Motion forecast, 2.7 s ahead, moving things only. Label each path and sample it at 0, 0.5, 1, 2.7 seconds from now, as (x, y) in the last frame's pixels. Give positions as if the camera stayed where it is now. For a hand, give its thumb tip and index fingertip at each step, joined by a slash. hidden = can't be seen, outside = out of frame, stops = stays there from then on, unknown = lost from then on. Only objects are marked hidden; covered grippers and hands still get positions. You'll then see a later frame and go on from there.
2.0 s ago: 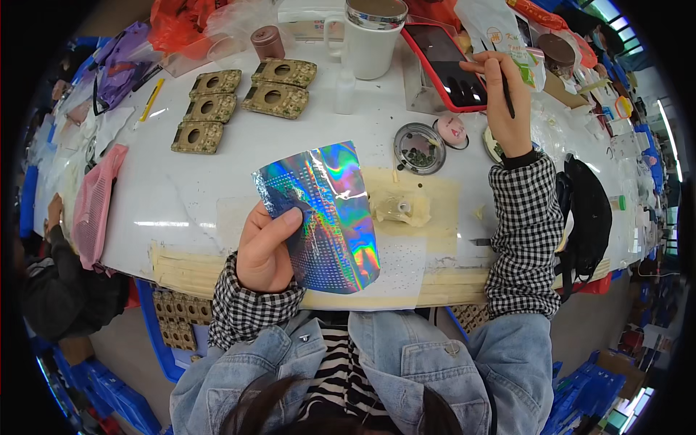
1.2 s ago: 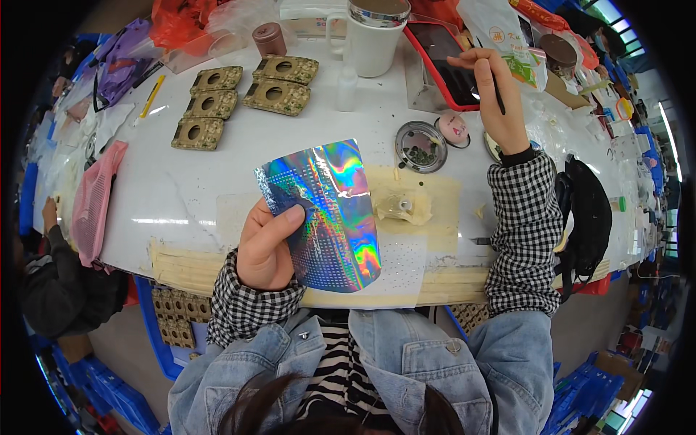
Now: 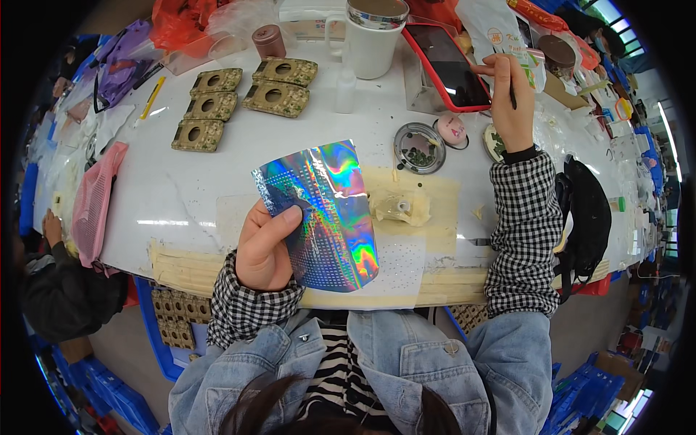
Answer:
right hand: (500, 61)/(486, 61) (502, 59)/(488, 60) (491, 62)/(472, 60) (493, 63)/(475, 65)

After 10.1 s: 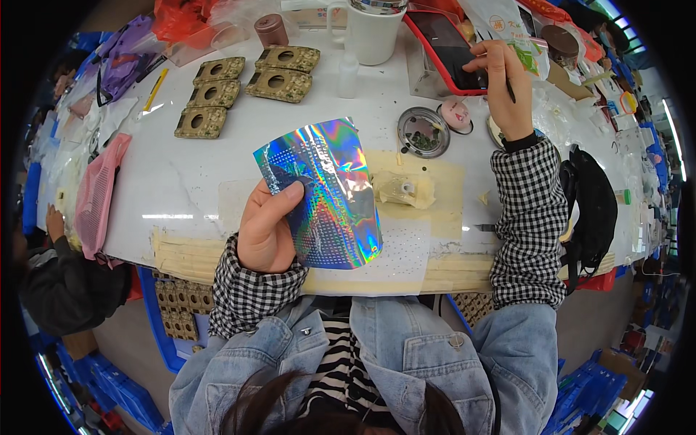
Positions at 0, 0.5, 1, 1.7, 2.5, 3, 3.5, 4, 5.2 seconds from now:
holographic sticker sheet: (323, 194) (322, 194) (321, 193) (320, 192) (320, 192) (320, 192) (320, 192) (321, 191) (360, 242)
black tweezers: (509, 85) (519, 84) (517, 83) (505, 82) (514, 81) (503, 68) (504, 68) (514, 68) (430, 302)
right hand: (495, 48)/(477, 50) (510, 50)/(482, 44) (507, 49)/(478, 44) (489, 48)/(469, 48) (504, 46)/(489, 44) (491, 45)/(479, 40) (491, 44)/(479, 38) (505, 41)/(488, 36) (397, 313)/(413, 262)

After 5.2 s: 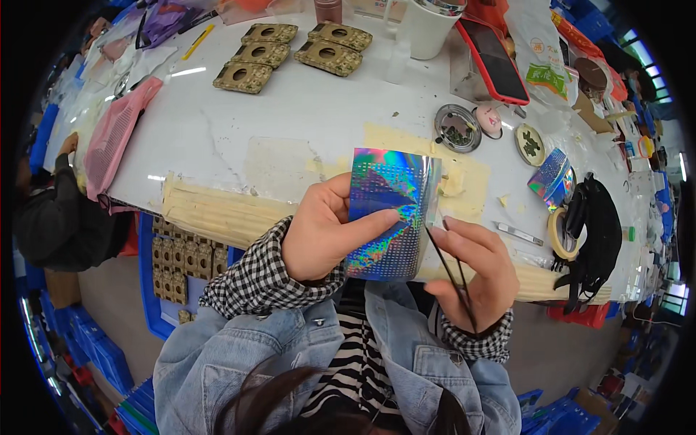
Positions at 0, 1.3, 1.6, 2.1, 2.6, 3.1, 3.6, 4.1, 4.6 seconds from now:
holographic sticker sheet: (391, 213) (398, 216) (395, 216) (391, 217) (391, 218) (334, 179) (332, 182) (324, 180) (348, 196)
black tweezers: (457, 278) (456, 285) (451, 287) (431, 289) (436, 291) (437, 295) (421, 291) (417, 293) (458, 289)
left hand: (392, 220)/(399, 190) (402, 221)/(392, 175) (401, 221)/(392, 177) (398, 214)/(389, 178) (397, 214)/(388, 178) (326, 172)/(317, 144) (321, 174)/(313, 146) (311, 173)/(307, 145) (342, 192)/(346, 163)
right hand: (421, 288)/(447, 235) (422, 257)/(438, 236) (418, 257)/(432, 236) (403, 264)/(412, 241) (405, 262)/(414, 239) (413, 271)/(418, 254) (403, 262)/(404, 244) (406, 262)/(407, 253) (422, 268)/(433, 241)

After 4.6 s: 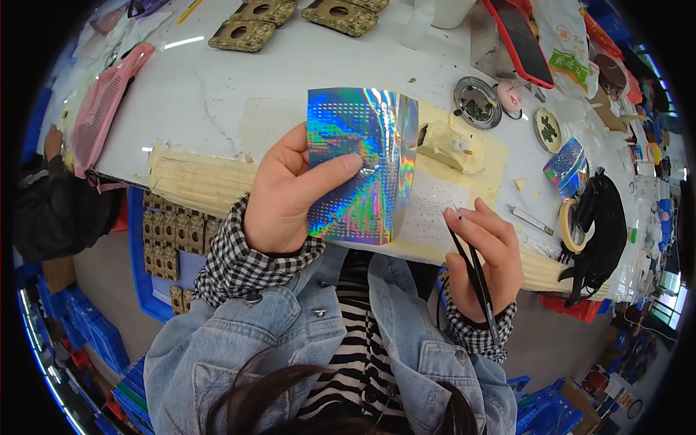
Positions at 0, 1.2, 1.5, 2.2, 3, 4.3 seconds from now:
holographic sticker sheet: (359, 165) (392, 185) (392, 185) (392, 187) (391, 186) hidden
black tweezers: (475, 277) (460, 270) (463, 267) (442, 275) (438, 274) (435, 275)
left hand: (353, 160)/(358, 127) (399, 189)/(392, 142) stops
right hand: (437, 251)/(453, 222) (414, 236)/(432, 203) (418, 235)/(435, 202) (407, 236)/(418, 208) (400, 240)/(410, 214) (403, 238)/(411, 209)

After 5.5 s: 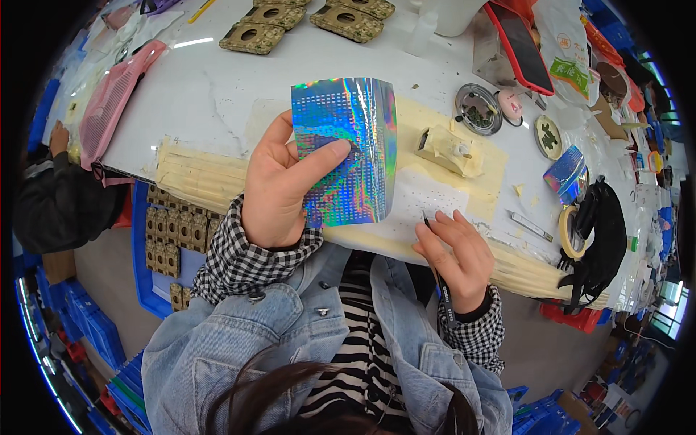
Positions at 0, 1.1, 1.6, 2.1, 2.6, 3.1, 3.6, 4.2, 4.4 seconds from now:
holographic sticker sheet: (344, 151) (350, 156) (385, 186) stops
black tweezers: (438, 266) (452, 276) (455, 276) (456, 264) (453, 264) (458, 263) (449, 261) (447, 262) (443, 267)
left hand: (343, 146)/(329, 111) (346, 153)/(337, 118) (387, 191)/(387, 140) (391, 196)/(395, 161) (396, 194)/(399, 153) (397, 193)/(398, 148) (396, 197)/(396, 150) (395, 199)/(393, 150) (397, 194)/(396, 150)
right hand: (419, 243)/(423, 224) (428, 243)/(431, 228) (415, 242)/(430, 216) (410, 233)/(432, 207) (410, 232)/(433, 208) (413, 233)/(434, 205) (406, 231)/(427, 203) (407, 225)/(424, 201) (403, 228)/(419, 201)

